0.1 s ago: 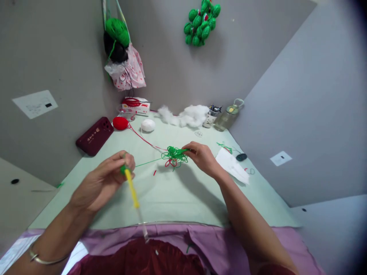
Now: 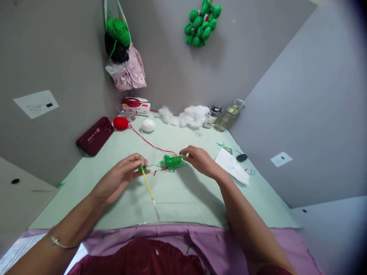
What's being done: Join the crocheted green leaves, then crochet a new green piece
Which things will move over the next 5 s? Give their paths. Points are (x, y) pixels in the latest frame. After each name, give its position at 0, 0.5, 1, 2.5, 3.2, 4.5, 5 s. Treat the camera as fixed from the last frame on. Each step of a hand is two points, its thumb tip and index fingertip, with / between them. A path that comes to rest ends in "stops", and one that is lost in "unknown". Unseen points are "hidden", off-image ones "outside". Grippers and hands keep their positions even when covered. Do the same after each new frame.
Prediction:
yellow-handled crochet hook: (149, 189) (144, 174) (144, 180) (140, 182) (140, 181) hidden hidden
tangled green yarn bundle: (171, 162) (168, 160) (169, 159) (163, 167) (161, 166) (193, 132) (184, 137)
small green crocheted piece: (142, 169) (150, 162) (156, 157) hidden (151, 157) hidden hidden
left hand: (143, 160)/(141, 165) (166, 153)/(162, 155) (168, 161)/(162, 161) (165, 163)/(161, 164) (163, 161)/(162, 159) unknown
right hand: (186, 156)/(180, 154) (173, 159)/(169, 158) (168, 159)/(164, 159) (167, 158)/(166, 156) (168, 159)/(167, 160) (191, 128)/(194, 124) (162, 156)/(165, 156)

